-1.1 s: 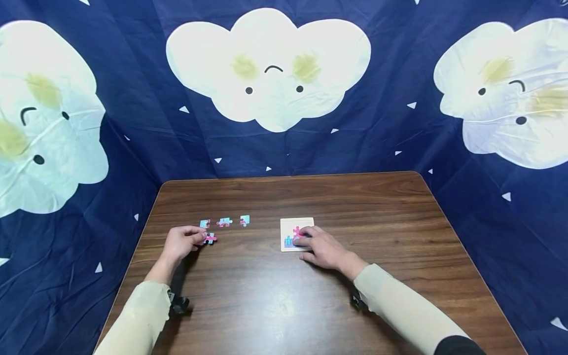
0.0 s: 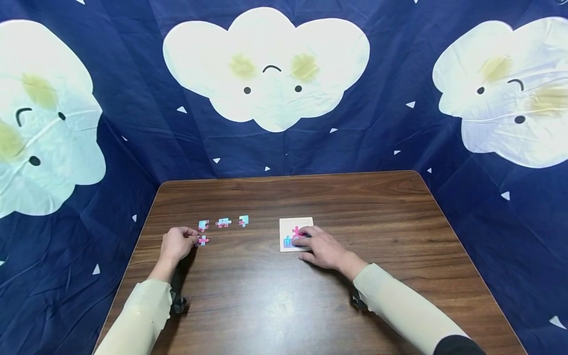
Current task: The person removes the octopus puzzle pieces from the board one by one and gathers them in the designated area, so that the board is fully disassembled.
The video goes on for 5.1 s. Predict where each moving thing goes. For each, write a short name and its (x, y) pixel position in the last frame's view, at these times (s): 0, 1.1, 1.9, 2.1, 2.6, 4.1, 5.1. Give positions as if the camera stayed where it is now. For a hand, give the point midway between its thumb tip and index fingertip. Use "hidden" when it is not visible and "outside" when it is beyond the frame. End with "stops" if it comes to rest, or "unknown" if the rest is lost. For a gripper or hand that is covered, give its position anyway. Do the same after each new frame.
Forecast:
left hand: (188, 238) (202, 226) (261, 222) (274, 225) (290, 229) stops

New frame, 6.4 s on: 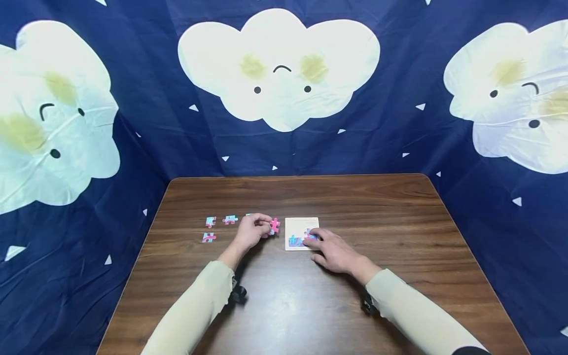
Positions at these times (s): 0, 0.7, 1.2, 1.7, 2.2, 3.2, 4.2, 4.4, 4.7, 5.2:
bright pink puzzle piece: (274, 226) (247, 227) (233, 232) (229, 233) (231, 233) hidden (231, 234) stops
left hand: (262, 225) (235, 227) (220, 231) (217, 232) (220, 232) (263, 216) (301, 231) stops

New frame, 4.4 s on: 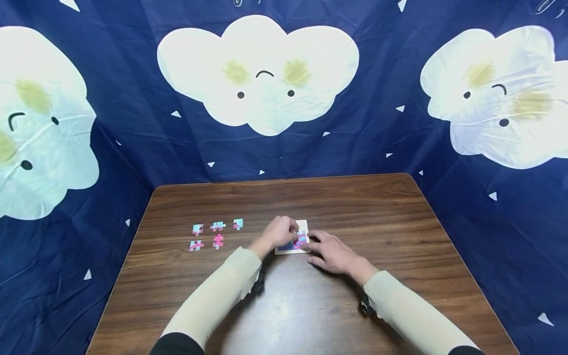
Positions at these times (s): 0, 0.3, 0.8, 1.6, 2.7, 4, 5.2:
light blue and magenta puzzle piece: (302, 238) (301, 238) (302, 237) (301, 236) (277, 230) (239, 237) (238, 238)
left hand: (290, 235) (289, 236) (289, 236) (289, 234) (265, 229) (224, 236) (230, 232)

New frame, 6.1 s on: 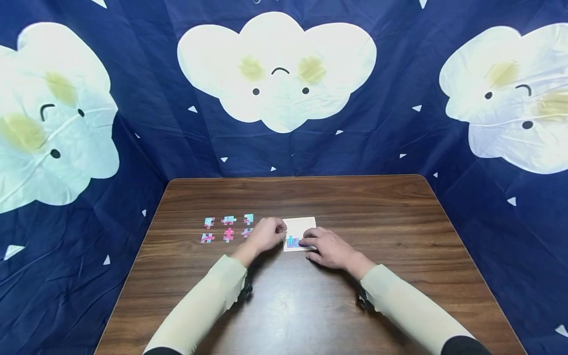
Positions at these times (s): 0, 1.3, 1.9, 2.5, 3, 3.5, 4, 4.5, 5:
blue corner puzzle piece: (291, 242) (293, 240) (294, 239) (293, 237) (291, 237) (269, 237) (242, 246) (222, 250) (211, 252)
left hand: (277, 234) (283, 238) (283, 238) (283, 235) (281, 234) (261, 233) (232, 241) (211, 250) (197, 251)

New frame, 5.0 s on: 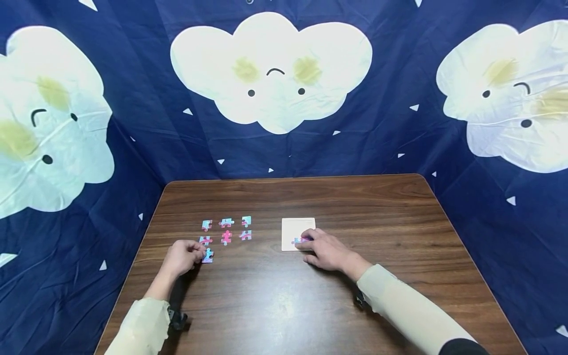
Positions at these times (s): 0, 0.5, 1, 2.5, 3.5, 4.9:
left hand: (194, 255) (189, 254) (189, 254) (274, 233) (289, 239) (290, 243)
right hand: (291, 254) (291, 254) (292, 254) (296, 254) (302, 252) (304, 252)

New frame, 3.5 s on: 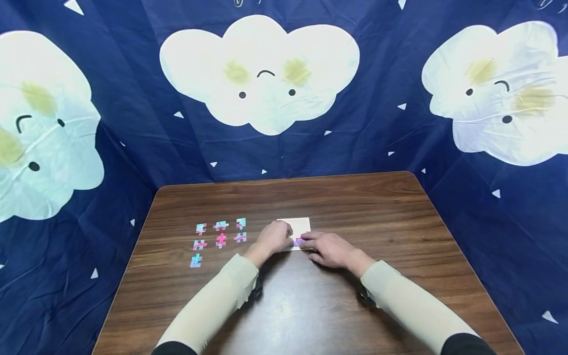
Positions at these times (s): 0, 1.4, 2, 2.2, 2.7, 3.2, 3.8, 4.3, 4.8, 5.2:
purple and blue puzzle piece: (296, 243) (296, 241) (297, 241) (297, 241) (294, 237) (286, 236) (260, 241) (238, 250) (224, 254) (220, 257)
left hand: (284, 239) (285, 243) (284, 241) (285, 239) (283, 234) (275, 233) (248, 240) (224, 249) (210, 252) (204, 257)

